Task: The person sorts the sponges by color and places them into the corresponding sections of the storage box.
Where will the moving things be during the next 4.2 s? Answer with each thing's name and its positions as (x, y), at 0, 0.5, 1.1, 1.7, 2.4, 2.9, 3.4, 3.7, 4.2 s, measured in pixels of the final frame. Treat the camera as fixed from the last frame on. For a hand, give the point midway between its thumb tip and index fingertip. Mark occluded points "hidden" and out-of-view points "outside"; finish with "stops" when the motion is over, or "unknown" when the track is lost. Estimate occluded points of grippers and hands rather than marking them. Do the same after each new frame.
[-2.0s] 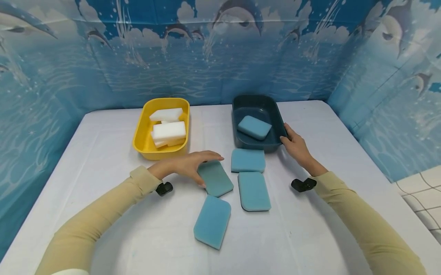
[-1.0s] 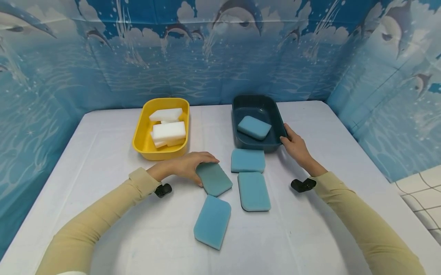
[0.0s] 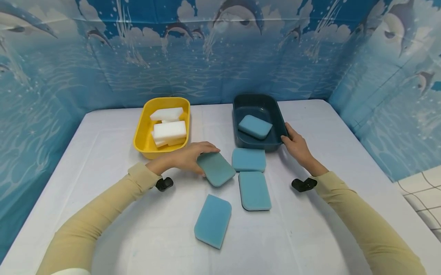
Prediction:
gray-green sponge: (216, 169) (219, 164) (228, 153) (237, 142) (243, 130) (251, 120) (254, 122) (255, 119) (253, 124)
left hand: (220, 163) (223, 158) (232, 147) (239, 138) (245, 126) (252, 119) (254, 114) (253, 111) (248, 113)

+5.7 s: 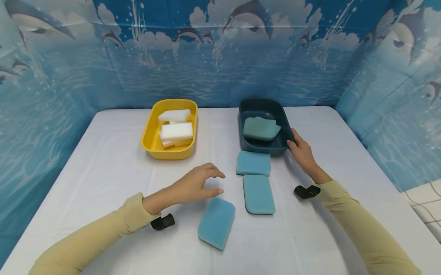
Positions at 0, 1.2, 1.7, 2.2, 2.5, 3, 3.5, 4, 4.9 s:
blue sponge: (217, 223) (218, 221) (222, 220) (221, 219) (220, 218) (220, 216) (221, 203) (225, 190) (236, 145)
left hand: (230, 184) (223, 222) (227, 223) (223, 223) (221, 220) (221, 218) (222, 205) (225, 191) (236, 147)

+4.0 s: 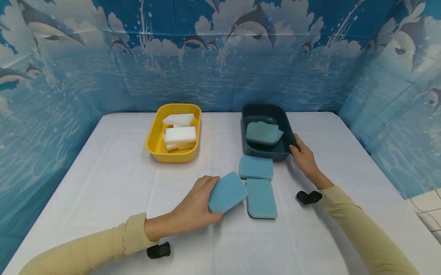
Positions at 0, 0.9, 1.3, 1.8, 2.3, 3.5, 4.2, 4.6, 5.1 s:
blue sponge: (227, 192) (239, 148) (246, 135) (255, 120) (256, 116) (265, 107) (260, 117) stops
left hand: (227, 194) (239, 151) (247, 138) (256, 122) (256, 117) (265, 109) (261, 109) (265, 111) (271, 125)

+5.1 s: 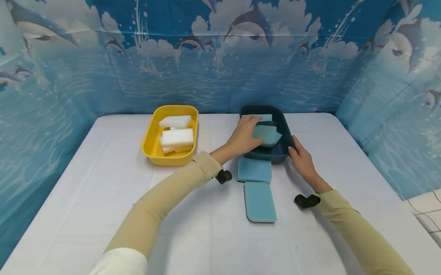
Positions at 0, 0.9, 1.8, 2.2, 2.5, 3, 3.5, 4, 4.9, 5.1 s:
blue sponge with dark backing: (260, 202) (260, 202) (260, 202) (261, 206) (261, 206) (260, 208) (260, 208) (260, 205) (265, 181) (266, 168)
left hand: (269, 127) (268, 174) (272, 207) (271, 209) (270, 209) (268, 213) (267, 212) (268, 207) (275, 181) (274, 170)

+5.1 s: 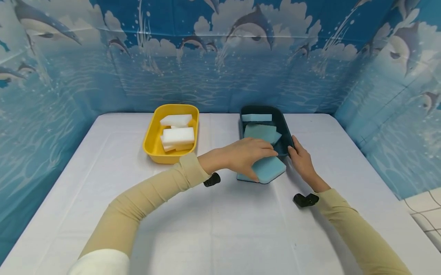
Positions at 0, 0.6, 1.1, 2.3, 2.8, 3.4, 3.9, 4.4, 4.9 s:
blue sponge with dark backing: (267, 167) (270, 144) (270, 140) (276, 141) (269, 141) stops
blue sponge with dark backing: (247, 176) (247, 176) (247, 176) (247, 176) (247, 176) (247, 176) (247, 176) (247, 176) (256, 168)
left hand: (275, 169) (278, 145) (279, 139) (287, 137) (269, 137) (244, 154) (243, 165) (249, 166) (251, 166)

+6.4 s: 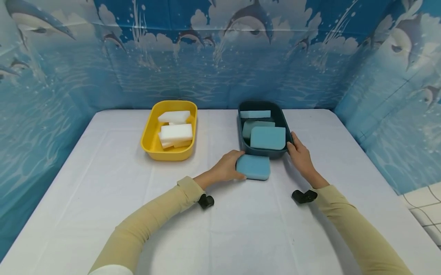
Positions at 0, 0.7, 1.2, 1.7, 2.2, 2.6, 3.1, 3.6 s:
blue sponge with dark backing: (253, 167) (254, 171) (255, 174) (259, 176) (261, 167) (262, 157) (261, 143) (261, 131)
left hand: (252, 164) (254, 166) (255, 169) (259, 170) (259, 163) (259, 153) (259, 140) (259, 129)

